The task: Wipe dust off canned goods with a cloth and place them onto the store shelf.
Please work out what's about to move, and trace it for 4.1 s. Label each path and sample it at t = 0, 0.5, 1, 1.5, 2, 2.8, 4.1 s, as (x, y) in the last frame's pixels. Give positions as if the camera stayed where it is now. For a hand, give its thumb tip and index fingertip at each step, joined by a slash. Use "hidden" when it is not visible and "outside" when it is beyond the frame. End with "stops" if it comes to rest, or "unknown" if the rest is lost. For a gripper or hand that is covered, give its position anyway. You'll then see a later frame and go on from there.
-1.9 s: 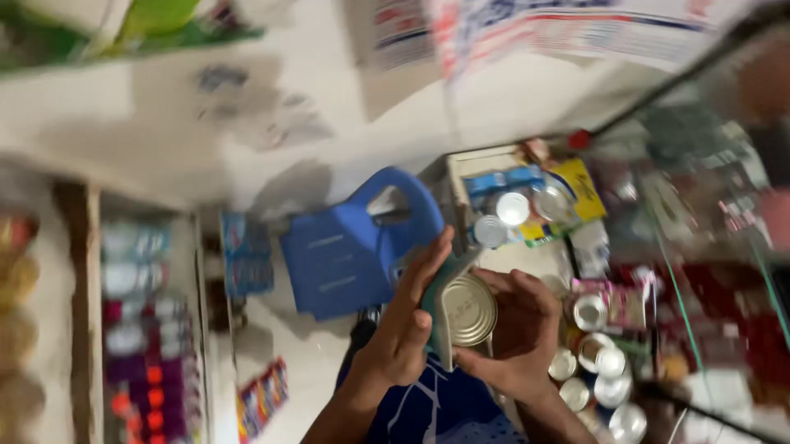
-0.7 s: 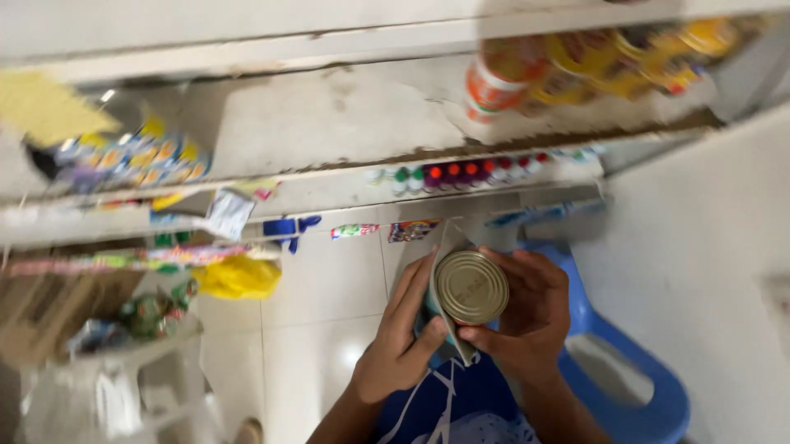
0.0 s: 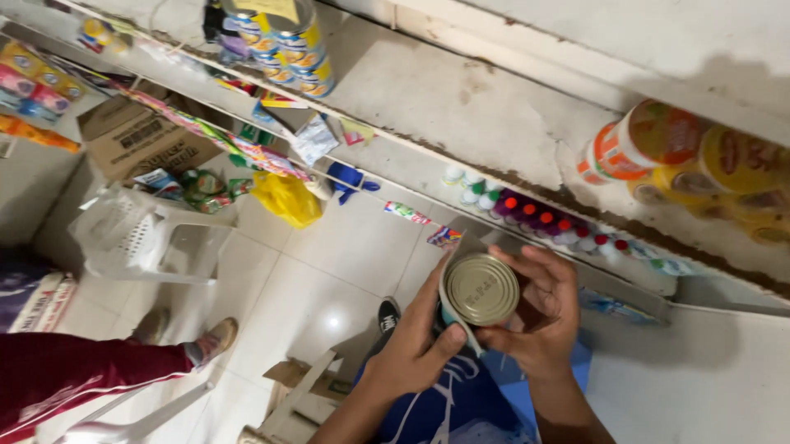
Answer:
tin can with orange label: (480, 292) (328, 313) (158, 339) (55, 398) (82, 409) (137, 414) (103, 434)
teal and grey cloth: (446, 302) (279, 342) (86, 374) outside outside outside outside
left hand: (462, 327)/(454, 254) (293, 369)/(297, 279) (75, 402)/(116, 303) outside outside outside outside
right hand: (480, 341)/(530, 252) (324, 362)/(376, 275) (160, 379)/(187, 297) (81, 434)/(63, 364) (112, 426)/(80, 357) (178, 432)/(119, 381) outside/(98, 401)

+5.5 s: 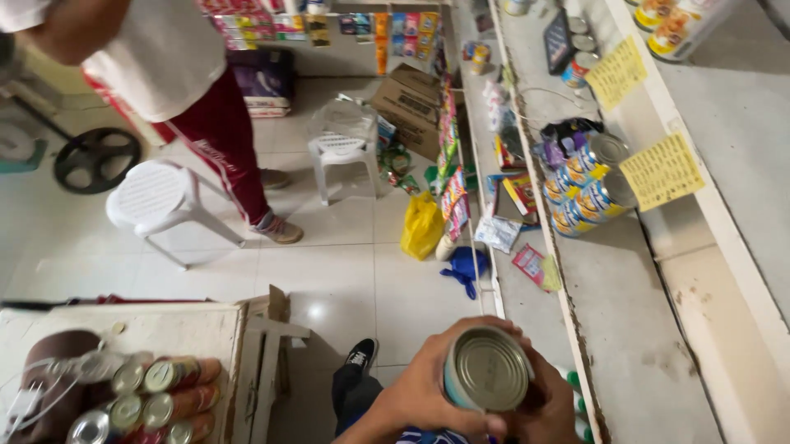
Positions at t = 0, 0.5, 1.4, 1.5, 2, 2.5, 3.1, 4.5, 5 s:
tin can with orange label: (489, 369) (459, 345) (446, 328) (442, 321) (441, 321) (419, 305) (456, 322) (453, 308) (445, 314)
teal and grey cloth: (454, 382) (422, 296) (414, 276) (410, 271) (407, 272) (397, 250) (424, 279) (425, 269) (412, 273)
left hand: (494, 430)/(510, 330) (429, 339)/(486, 285) (420, 324)/(468, 259) (415, 322)/(464, 252) (413, 319)/(470, 259) (390, 286)/(462, 266) (419, 281)/(474, 250) (421, 315)/(483, 267) (412, 313)/(484, 276)
right hand: (493, 395)/(515, 340) (435, 387)/(484, 330) (419, 349)/(472, 339) (418, 343)/(467, 331) (404, 339)/(460, 329) (380, 336)/(432, 312) (410, 338)/(472, 326) (429, 331)/(479, 327) (407, 334)/(459, 325)

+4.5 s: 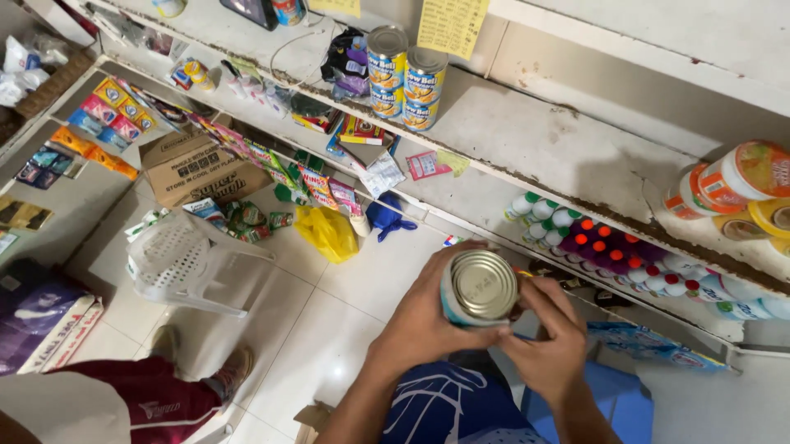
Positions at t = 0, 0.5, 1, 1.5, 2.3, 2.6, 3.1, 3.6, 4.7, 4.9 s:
tin can with orange label: (481, 287) (487, 299) (477, 309) (468, 307) (491, 291) (494, 316) (495, 289) (502, 306) (495, 293) (524, 289)
teal and grey cloth: (453, 305) (461, 325) (444, 332) (440, 329) (471, 315) (470, 340) (477, 313) (472, 313) (474, 309) (490, 319)
left hand: (501, 337)/(480, 249) (508, 353)/(497, 258) (475, 370)/(506, 265) (470, 361)/(506, 284) (534, 334)/(512, 254) (523, 363)/(527, 275) (535, 335)/(516, 259) (509, 353)/(540, 264) (527, 352)/(520, 254) (538, 367)/(526, 259)
right hand: (491, 321)/(512, 277) (492, 348)/(501, 292) (489, 371)/(484, 304) (488, 366)/(480, 304) (522, 328)/(508, 271) (519, 354)/(499, 301) (498, 339)/(512, 278) (506, 374)/(504, 318) (490, 353)/(498, 297) (542, 336)/(532, 305)

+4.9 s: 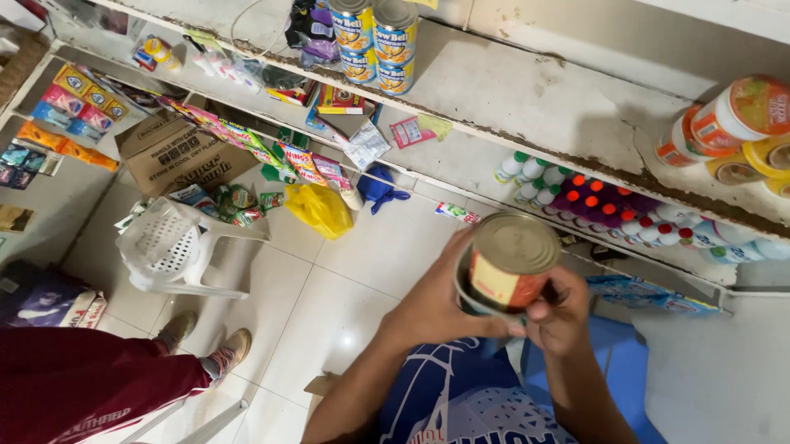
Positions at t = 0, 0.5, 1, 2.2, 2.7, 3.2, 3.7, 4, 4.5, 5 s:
tin can with orange label: (511, 259) (514, 259) (513, 259) (481, 253) (517, 244) (498, 268) (493, 266) (490, 260) (478, 259) (464, 255)
teal and grey cloth: (473, 294) (470, 293) (462, 293) (449, 284) (463, 260) (453, 284) (446, 290) (448, 291) (445, 281) (438, 275)
left hand: (523, 340)/(508, 229) (517, 332)/(504, 231) (519, 325)/(493, 221) (509, 307)/(469, 213) (471, 293)/(478, 232) (491, 331)/(475, 226) (487, 333)/(469, 235) (493, 318)/(465, 223) (493, 313)/(444, 199) (498, 293)/(452, 218)
right hand: (529, 306)/(521, 274) (519, 317)/(523, 285) (504, 315)/(521, 285) (479, 301)/(500, 241) (496, 300)/(516, 253) (496, 321)/(507, 259) (492, 325)/(506, 258) (485, 309)/(503, 252) (480, 323)/(493, 248) (473, 308)/(479, 238)

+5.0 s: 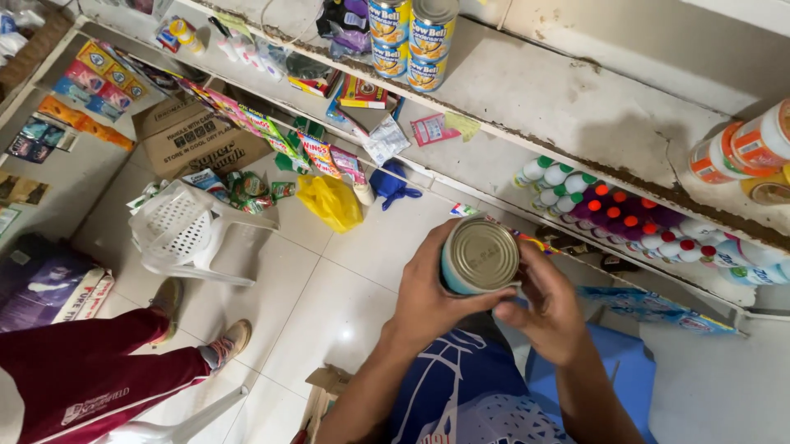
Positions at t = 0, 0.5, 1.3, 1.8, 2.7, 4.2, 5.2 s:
tin can with orange label: (480, 257) (504, 275) (501, 283) (488, 295) (493, 310) (524, 305) (539, 295)
teal and grey cloth: (453, 275) (468, 276) (464, 285) (446, 301) (462, 331) (513, 343) (553, 343)
left hand: (515, 298)/(471, 218) (509, 321)/(492, 227) (499, 311)/(487, 234) (487, 327)/(470, 253) (501, 360)/(482, 296) (547, 314)/(495, 305) (587, 323)/(542, 289)
right hand: (487, 311)/(497, 240) (483, 314)/(515, 243) (476, 329)/(515, 247) (480, 339)/(491, 254) (519, 360)/(461, 288) (553, 315)/(488, 273) (555, 306)/(511, 267)

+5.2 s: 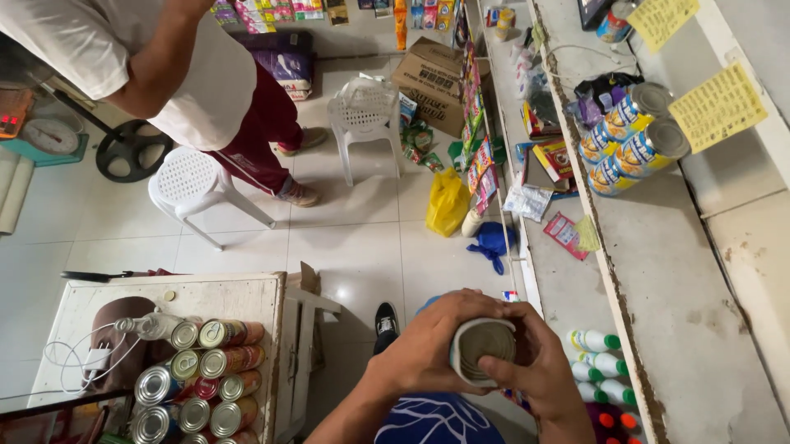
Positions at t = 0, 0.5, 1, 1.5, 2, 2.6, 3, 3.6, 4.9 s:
tin can with orange label: (486, 352) (503, 325) (491, 324) (519, 329) (503, 318) (500, 343) (506, 364) (522, 310) (462, 314)
teal and grey cloth: (457, 353) (483, 332) (473, 330) (490, 339) (483, 331) (474, 344) (481, 361) (500, 308) (432, 315)
left hand: (491, 381)/(496, 311) (507, 353)/(504, 291) (489, 358)/(484, 283) (479, 413)/(484, 283) (491, 368)/(492, 285) (480, 388)/(506, 296) (491, 403)/(524, 321) (523, 347)/(519, 269) (468, 325)/(449, 274)
right hand: (486, 368)/(495, 316) (493, 347)/(513, 298) (481, 357)/(491, 313) (514, 354)/(512, 307) (512, 331)/(501, 301) (502, 352)/(495, 308) (510, 374)/(499, 330) (526, 323)/(523, 296) (456, 335)/(460, 285)

